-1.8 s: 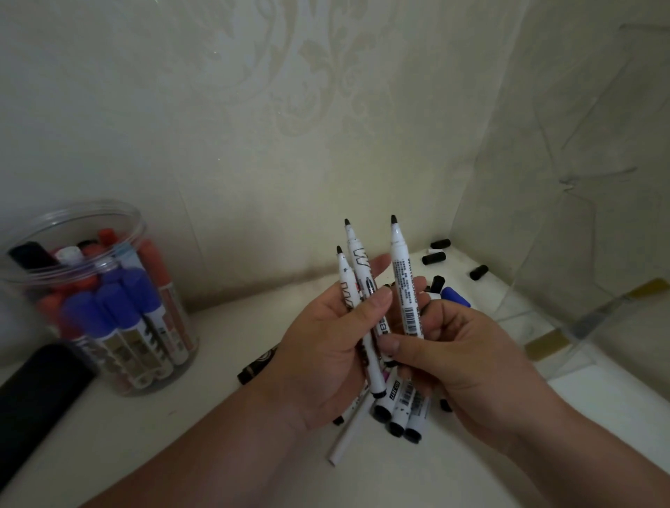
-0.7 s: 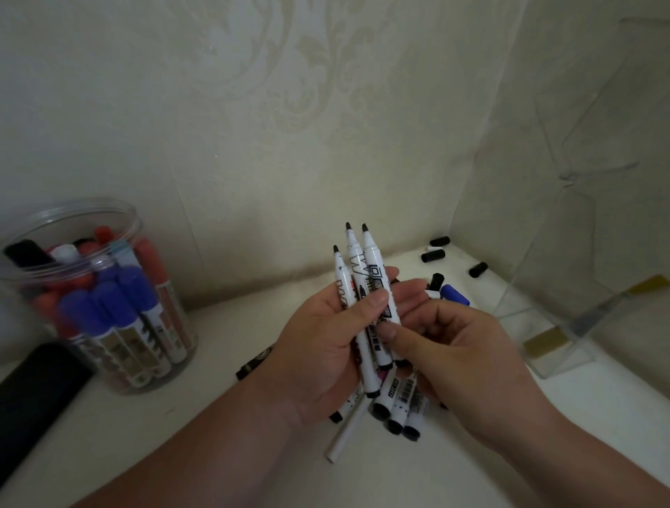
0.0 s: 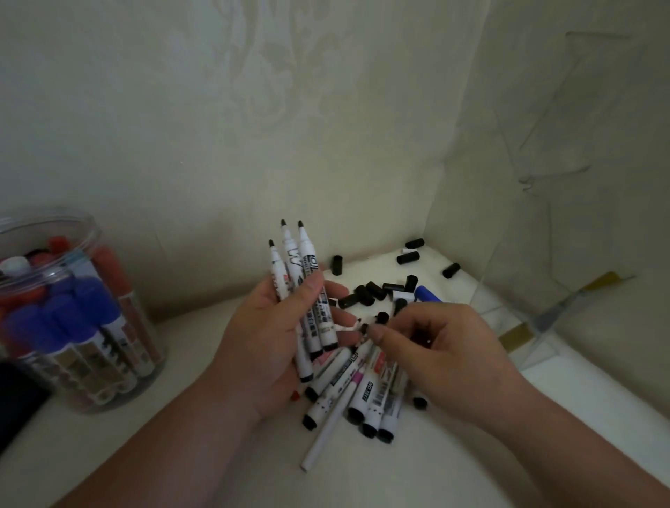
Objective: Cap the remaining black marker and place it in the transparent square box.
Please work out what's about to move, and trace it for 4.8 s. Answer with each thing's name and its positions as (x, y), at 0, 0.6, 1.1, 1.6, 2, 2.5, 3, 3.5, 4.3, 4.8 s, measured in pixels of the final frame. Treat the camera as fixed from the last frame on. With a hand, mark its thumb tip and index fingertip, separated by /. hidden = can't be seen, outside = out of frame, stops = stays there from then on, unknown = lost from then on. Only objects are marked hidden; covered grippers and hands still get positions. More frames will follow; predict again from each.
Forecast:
white marker with black print: (316, 287) (271, 270) (280, 277) (292, 280) (309, 291) (334, 293) (325, 296) (327, 281) (535, 303) (535, 303)
white whiteboard marker: (298, 283) (247, 260) (258, 262) (271, 265) (288, 270) (303, 281) (292, 279) (306, 267) (328, 276) (322, 271)
white whiteboard marker: (289, 309) (243, 292) (252, 296) (262, 304) (270, 298) (281, 301) (272, 299) (284, 289) (298, 298) (291, 293)
black marker cap: hidden hidden hidden hidden (369, 232) (370, 242) (354, 256) (349, 230) (564, 296) (564, 296)
left hand: (323, 277)/(339, 278) (279, 256)/(286, 264) (289, 266)/(297, 275) (296, 268)/(310, 273) (315, 283)/(323, 296) (341, 311)/(346, 296) (324, 300)/(330, 315) (328, 273)/(338, 298) (326, 290)/(343, 291) (321, 273)/(334, 298)
right hand: (370, 327)/(381, 349) (371, 276)/(365, 264) (356, 291)/(351, 286) (353, 286)/(355, 279) (369, 220)/(363, 218) (371, 225)/(361, 225) (359, 260)/(343, 242) (337, 245)/(336, 209) (592, 194)/(598, 183) (399, 299)/(371, 293)

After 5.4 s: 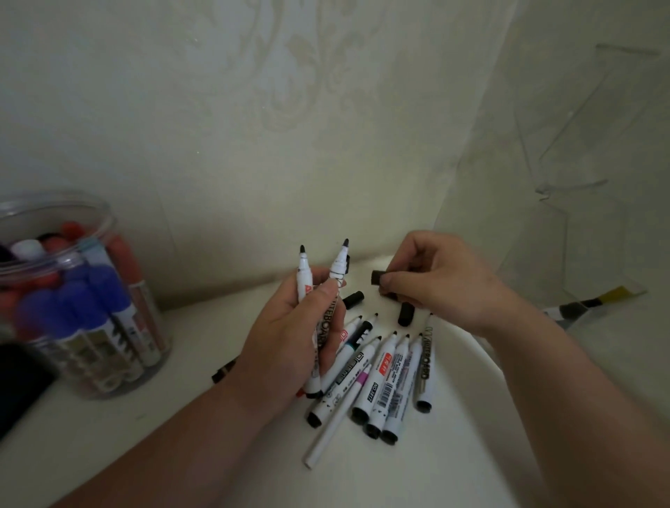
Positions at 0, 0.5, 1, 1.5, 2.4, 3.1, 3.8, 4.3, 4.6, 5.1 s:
white whiteboard marker: (334, 288) (347, 278) (343, 297) (344, 287) (298, 258) (297, 260) (350, 286) (344, 302) (337, 301) (306, 283)
white whiteboard marker: (306, 293) (317, 286) (317, 295) (315, 287) (274, 279) (275, 273) (315, 298) (317, 306) (314, 306) (279, 284)
black marker cap: (381, 278) (382, 239) (361, 269) (360, 261) (385, 292) hidden hidden hidden hidden hidden
black marker cap: hidden hidden hidden hidden (352, 300) (334, 269) (384, 257) (362, 289) (353, 289) (314, 250)
left hand: (332, 279)/(345, 287) (340, 278)/(357, 287) (350, 287)/(360, 299) (347, 276)/(355, 309) (302, 255)/(313, 276) (297, 260)/(309, 269) (349, 288)/(360, 308) (352, 297)/(364, 289) (350, 295)/(346, 328) (308, 269)/(316, 262)
right hand: (381, 278)/(396, 278) (393, 235)/(405, 224) (370, 260)/(386, 258) (370, 246)/(379, 246) (375, 299)/(376, 283) (341, 269)/(332, 267) (384, 249)/(385, 251) (372, 283)/(365, 282) (355, 277)/(371, 291) (387, 278)/(380, 266)

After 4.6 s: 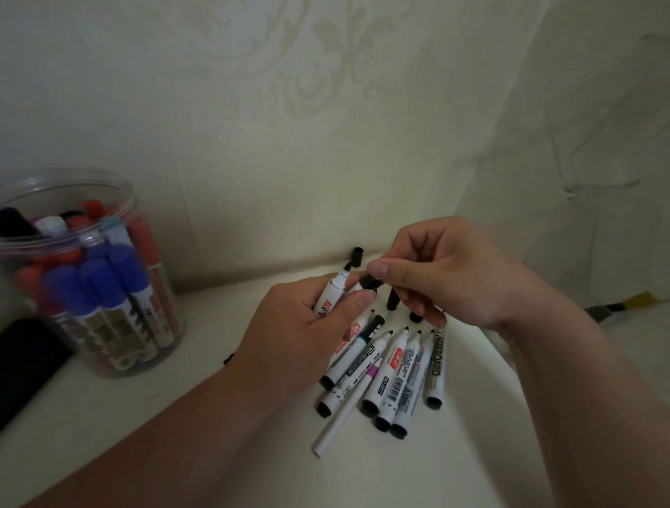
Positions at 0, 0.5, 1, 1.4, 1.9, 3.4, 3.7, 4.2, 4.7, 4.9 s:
white whiteboard marker: (354, 292) (319, 274) (326, 284) (331, 263) (335, 258) (332, 268) (322, 265) (395, 270) (654, 241) (537, 288)
white whiteboard marker: (330, 296) (293, 273) (299, 273) (315, 275) (338, 278) (343, 275) (333, 268) (413, 279) outside (563, 307)
black marker cap: (371, 281) (331, 240) (340, 247) (336, 228) (346, 231) (359, 227) (348, 216) (454, 192) outside (539, 263)
black marker cap: (356, 293) (356, 293) (362, 290) (383, 210) (357, 236) (379, 227) (367, 219) (483, 207) outside (611, 296)
left hand: (367, 287)/(361, 320) (324, 259)/(332, 252) (330, 255)/(334, 302) (348, 263)/(348, 291) (367, 274)/(366, 275) (368, 283)/(348, 255) (352, 276)/(343, 245) (414, 341)/(393, 236) (388, 327)/(379, 317) (370, 324)/(375, 315)
right hand: (373, 269)/(387, 284) (401, 272)/(395, 261) (360, 290)/(347, 274) (388, 209)/(403, 197) (362, 228)/(368, 221) (352, 227)/(372, 225) (349, 216)/(354, 210) (441, 193)/(450, 166) outside outside

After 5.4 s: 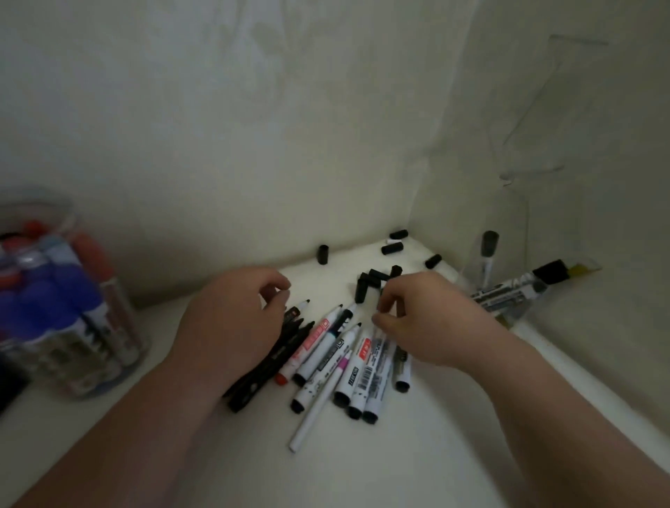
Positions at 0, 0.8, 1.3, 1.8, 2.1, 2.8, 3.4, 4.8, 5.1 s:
thin white pen with pink band: (321, 398) (321, 398) (321, 398) (310, 367) (302, 322) (317, 298) (306, 290) (328, 298) (329, 303)
left hand: (284, 287)/(289, 287) (301, 311)/(285, 310) (368, 383)/(324, 376) (319, 373)/(290, 365) (307, 336)/(292, 344) (315, 306)/(326, 304) (309, 301)/(315, 297) (330, 308)/(331, 302) (344, 304)/(337, 307)
right hand: (370, 309)/(379, 312) (354, 318)/(369, 325) (358, 325)/(374, 337) (361, 323)/(373, 337) (366, 315)/(375, 331) (387, 227)/(382, 230) (392, 235)/(394, 226) (390, 275)/(378, 272) (384, 284)/(368, 284)

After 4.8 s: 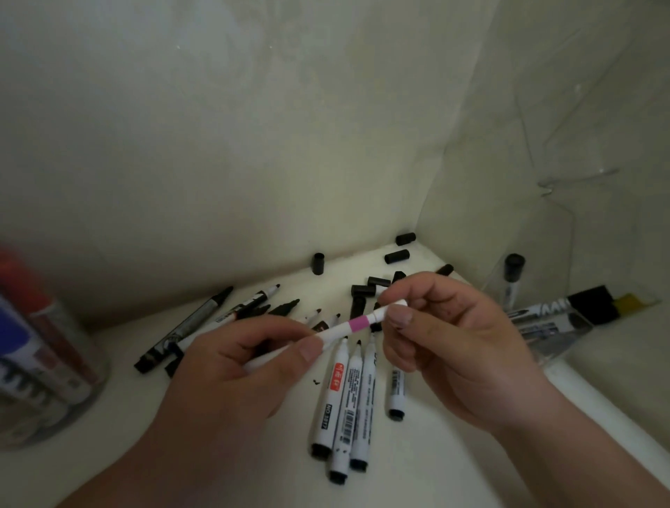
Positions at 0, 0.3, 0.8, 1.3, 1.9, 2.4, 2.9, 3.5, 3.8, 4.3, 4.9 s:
thin white pen with pink band: (314, 341) (308, 351) (332, 347) outside (647, 290) (547, 327) stops
white whiteboard marker: (397, 390) (397, 390) (397, 390) (397, 390) (397, 390) (412, 374) (323, 358) (294, 342) (287, 339) (282, 336) (281, 339)
small white pen cap: (389, 310) (384, 325) (386, 300) outside hidden hidden hidden hidden hidden hidden hidden
left hand: (314, 360)/(319, 342) (332, 356)/(325, 354) (326, 354)/(335, 351) (355, 365)/(349, 356) (332, 384)/(339, 383) (328, 368)/(334, 365) (337, 366)/(324, 310) (309, 344)/(339, 310) (306, 334)/(320, 316) (298, 325)/(312, 318) (300, 330)/(318, 307)
right hand: (394, 315)/(379, 304) (386, 329)/(365, 322) (374, 302)/(368, 273) outside (634, 215)/(626, 227) (394, 333)/(411, 298) (351, 331)/(355, 337) (354, 362)/(377, 371) (394, 294)/(389, 292) (386, 270)/(367, 267) (368, 256)/(354, 252)

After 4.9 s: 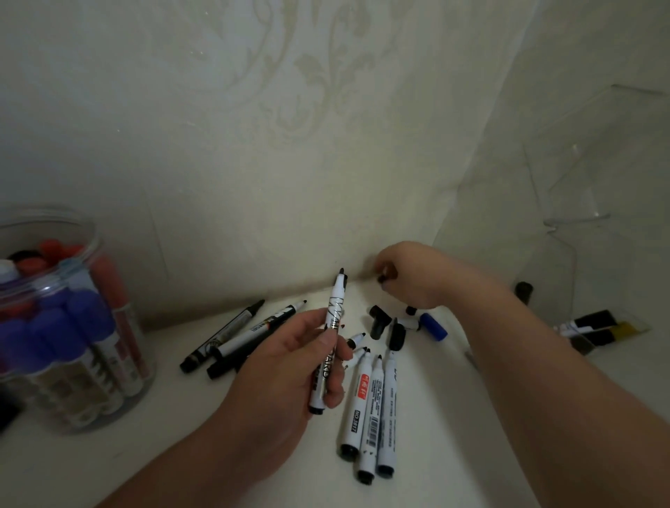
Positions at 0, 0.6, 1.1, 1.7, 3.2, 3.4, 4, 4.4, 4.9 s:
white whiteboard marker: (329, 341) (345, 319) (333, 343) (338, 354) (327, 362) (327, 357) (322, 353) (317, 349) (303, 342)
white whiteboard marker: (388, 417) (388, 417) (388, 417) (388, 417) (389, 382) (375, 360) (357, 340) (345, 337) (324, 325)
black marker cap: (385, 277) (399, 277) (379, 313) (371, 342) (319, 291) (321, 286) (321, 288) (313, 287) (293, 281)
left hand: (336, 338)/(353, 318) (337, 334)/(352, 294) (352, 345)/(363, 311) (361, 349)/(364, 323) (333, 331)/(360, 331) (344, 360)/(362, 326) (374, 365)/(365, 347) (355, 357)/(362, 341) (336, 336)/(341, 329)
right hand: (389, 279)/(375, 274) (411, 282)/(399, 261) (389, 327)/(380, 305) (376, 343)/(384, 343) (376, 368)/(392, 379) (363, 353)/(372, 354) (380, 314)/(366, 329) (429, 262)/(419, 260) (407, 276)/(419, 270)

